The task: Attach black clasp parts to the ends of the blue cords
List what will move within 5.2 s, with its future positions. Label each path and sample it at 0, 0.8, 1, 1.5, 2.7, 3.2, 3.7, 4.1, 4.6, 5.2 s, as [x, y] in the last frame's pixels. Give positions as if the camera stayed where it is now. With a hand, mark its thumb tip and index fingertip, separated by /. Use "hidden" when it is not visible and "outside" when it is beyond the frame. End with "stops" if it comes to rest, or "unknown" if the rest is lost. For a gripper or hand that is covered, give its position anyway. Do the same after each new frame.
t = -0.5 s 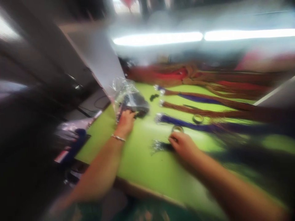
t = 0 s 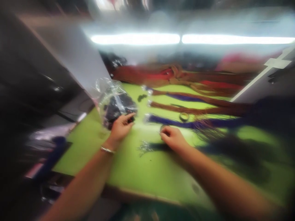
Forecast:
small black clasp part: [131, 120] [154, 128] [156, 129] [156, 130] [158, 131] [156, 130] [156, 135] [158, 136] [160, 139] hidden
dark navy cord: [162, 141] [162, 130] [161, 131] [161, 132] hidden [172, 141] [173, 144] [172, 147] [170, 151] [169, 157]
left hand: [135, 123]/[134, 114] [155, 128]/[157, 124] [156, 128]/[159, 125] [157, 130]/[159, 127] [161, 133]/[160, 129] [157, 132]/[157, 128] [159, 137]/[159, 133] [161, 144]/[164, 140] [161, 145]/[164, 140] [165, 155]/[170, 150]
right hand: [162, 135]/[162, 137] [165, 131]/[164, 132] [164, 132]/[163, 134] [164, 134]/[163, 137] [163, 135]/[163, 138] [174, 120]/[172, 122] [174, 120]/[172, 122] [154, 123]/[154, 124] [158, 117]/[158, 119] [152, 124]/[153, 125]

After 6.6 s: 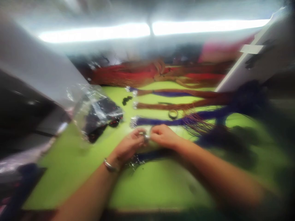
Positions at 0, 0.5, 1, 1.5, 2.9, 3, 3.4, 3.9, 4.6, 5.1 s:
dark navy cord: hidden hidden hidden hidden [162, 140] [163, 140] [164, 140] [164, 141] [163, 143] [167, 145]
brown cord: hidden hidden hidden hidden hidden hidden hidden [164, 104] [149, 113] [155, 106]
right hand: [153, 137]/[156, 141] [154, 136]/[157, 140] [154, 137]/[157, 140] [156, 136]/[158, 139] [161, 108]/[163, 108] [162, 106]/[163, 107] [159, 108]/[160, 108] [165, 102]/[167, 104] [150, 114]/[147, 117] [155, 108]/[153, 110]

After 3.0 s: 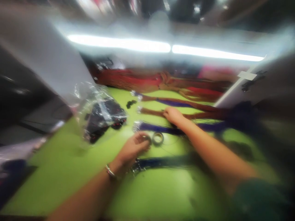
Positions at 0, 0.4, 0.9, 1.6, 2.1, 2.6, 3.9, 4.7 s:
small black clasp part: [148, 139] [148, 140] [148, 140] [150, 141] [150, 141] [151, 141] [153, 142] [154, 143]
dark navy cord: [167, 147] [167, 148] [168, 148] [167, 151] [170, 153] hidden hidden hidden
brown cord: hidden hidden [168, 112] [155, 120] [162, 113] [155, 138] [158, 140] hidden
left hand: [151, 141]/[148, 137] [151, 142]/[149, 137] [151, 142]/[149, 137] [152, 143]/[150, 138] [152, 143]/[150, 138] [152, 144]/[151, 138] [154, 146]/[152, 140] [155, 148]/[155, 143]
right hand: [165, 114]/[166, 115] [162, 115]/[163, 115] [169, 111]/[170, 113] [157, 120]/[153, 123] [162, 115]/[159, 117] [159, 138]/[155, 139] [158, 140]/[161, 143] [159, 144]/[160, 147]

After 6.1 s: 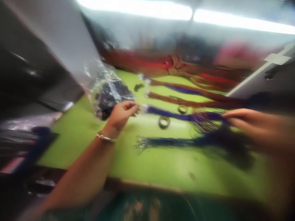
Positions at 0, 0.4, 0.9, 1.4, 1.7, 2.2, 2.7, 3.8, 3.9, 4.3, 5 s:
small black clasp part: hidden hidden [127, 106] [140, 111] [151, 118] [154, 121] [155, 121] [154, 128] [155, 130] [156, 128] [158, 123]
dark navy cord: hidden hidden [156, 134] [157, 124] [161, 119] [161, 122] [159, 123] hidden hidden hidden hidden
blue cord: hidden hidden hidden hidden hidden hidden hidden hidden hidden [149, 112] [163, 122]
left hand: [139, 107]/[139, 106] [118, 103]/[120, 104] [130, 111]/[128, 103] [144, 116]/[144, 107] [153, 123]/[155, 114] [154, 124]/[157, 116] [156, 125]/[158, 118] [155, 131]/[158, 127] [155, 135]/[158, 131] [155, 139]/[160, 136] [159, 125]/[160, 120]
right hand: [219, 123]/[213, 120] [155, 140]/[156, 143] [157, 133]/[156, 136] [158, 126]/[156, 129] [163, 121]/[161, 124] [162, 123]/[161, 127] [159, 124]/[160, 128] [160, 127]/[160, 131] [162, 122]/[161, 125] [152, 114]/[152, 115] [167, 122]/[166, 125]

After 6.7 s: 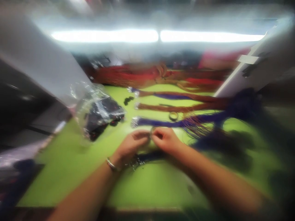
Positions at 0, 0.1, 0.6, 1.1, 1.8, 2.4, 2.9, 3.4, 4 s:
brown cord: hidden hidden hidden hidden [152, 107] [141, 105] [181, 94] [152, 133] [154, 134]
right hand: [154, 137]/[154, 141] [155, 137]/[154, 141] [154, 140]/[153, 143] [166, 116]/[165, 117] [152, 106]/[153, 108] [145, 103]/[144, 107] [185, 93]/[182, 98] [154, 133]/[153, 137] [156, 135]/[156, 139]

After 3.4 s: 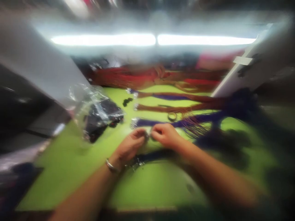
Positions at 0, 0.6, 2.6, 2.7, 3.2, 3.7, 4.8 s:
small black clasp part: hidden hidden hidden hidden hidden [116, 121] [144, 135]
dark navy cord: hidden hidden hidden hidden hidden [154, 150] [151, 136]
left hand: [146, 138]/[146, 131] [149, 142]/[150, 134] [136, 133]/[138, 132] [129, 129]/[131, 130] [115, 126]/[116, 121] [117, 124]/[119, 119] [144, 138]/[147, 130]

